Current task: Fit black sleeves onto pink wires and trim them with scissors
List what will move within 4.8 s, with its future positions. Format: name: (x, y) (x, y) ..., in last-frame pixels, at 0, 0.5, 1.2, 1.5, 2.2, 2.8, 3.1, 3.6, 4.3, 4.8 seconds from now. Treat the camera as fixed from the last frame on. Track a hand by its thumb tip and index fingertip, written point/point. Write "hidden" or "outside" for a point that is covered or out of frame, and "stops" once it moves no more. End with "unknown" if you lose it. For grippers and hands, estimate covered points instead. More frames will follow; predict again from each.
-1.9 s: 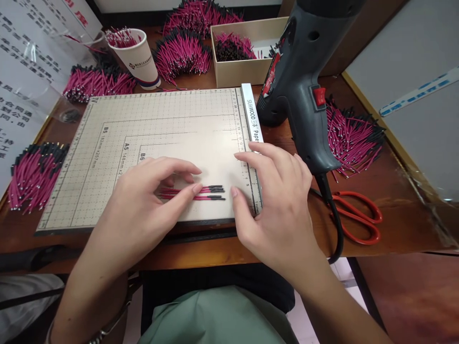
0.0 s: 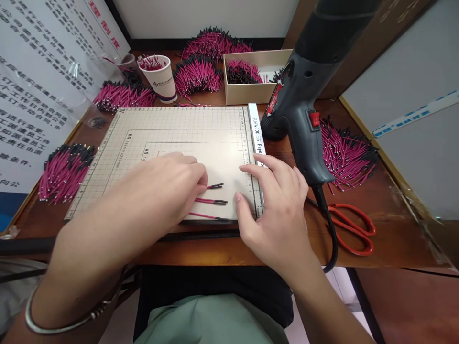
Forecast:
bunch of pink wires with black sleeves: (208, 194) (199, 186) (193, 190) (193, 190) (193, 190) (193, 190) (193, 190) (199, 190) (204, 194) (213, 184)
single pink wire with black sleeve: (209, 218) hidden hidden hidden hidden (203, 259) (226, 187) (223, 190) hidden hidden
left hand: (200, 183)/(192, 197) (194, 171)/(194, 178) (159, 242)/(167, 235) (155, 237)/(167, 235) (151, 232)/(165, 233) (155, 232)/(165, 232) (166, 227)/(172, 222) (189, 179)/(191, 185) (204, 194)/(201, 197) (204, 190)/(196, 207)
right hand: (243, 191)/(240, 171) (207, 220)/(206, 214) (209, 262)/(203, 246) (193, 266)/(193, 240) (203, 241)/(198, 249) (219, 249)/(214, 260) (235, 184)/(235, 192) (231, 187)/(231, 193) (233, 194)/(232, 189) (218, 202)/(227, 208)

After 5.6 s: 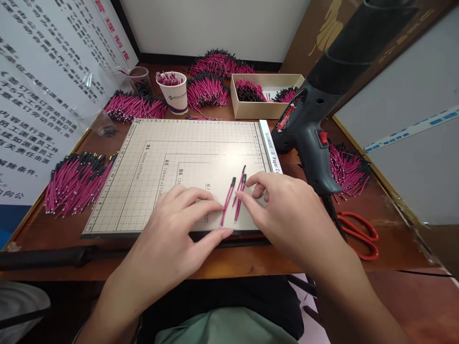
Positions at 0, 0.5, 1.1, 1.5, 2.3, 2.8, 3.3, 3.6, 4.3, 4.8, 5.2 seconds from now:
bunch of pink wires with black sleeves: (236, 198) (245, 182) (236, 185) (227, 193) (231, 200) (236, 198) stops
left hand: (226, 223)/(225, 211) (234, 211)/(233, 207) (230, 178)/(215, 148) (230, 182)/(216, 143) (237, 184)/(232, 169) (244, 178)/(241, 165) (241, 185)/(236, 171) (236, 182)/(232, 168) (234, 182)/(230, 187) (234, 183)/(228, 188) (237, 189)/(234, 193)
right hand: (241, 193)/(247, 197) (257, 189)/(257, 196) (232, 185)/(229, 194) (214, 208)/(222, 200) (212, 211)/(226, 210) (219, 199)/(227, 206) (218, 204)/(226, 210) (216, 203)/(224, 211) (216, 211)/(221, 212) (218, 212)/(225, 212) (219, 213)/(223, 208)

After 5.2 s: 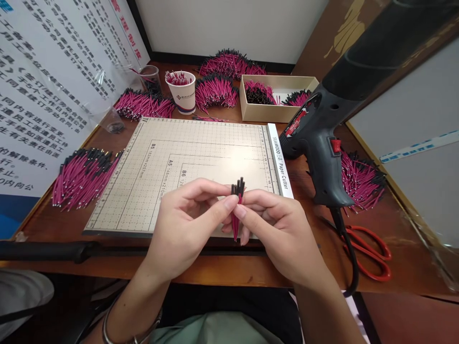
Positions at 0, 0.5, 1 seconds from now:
right hand: (220, 221)/(224, 216) (219, 223)/(225, 221) (226, 213)/(223, 222)

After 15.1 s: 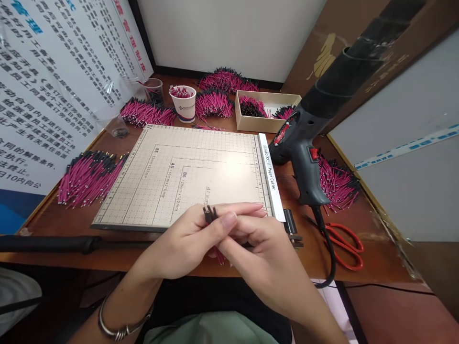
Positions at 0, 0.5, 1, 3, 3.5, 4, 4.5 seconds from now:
bunch of pink wires with black sleeves: (215, 234) (212, 208) (207, 208) (225, 196) (226, 196) (224, 191) (224, 190)
left hand: (240, 211)/(265, 208) (235, 182)/(257, 207) (230, 183)/(251, 205) unknown

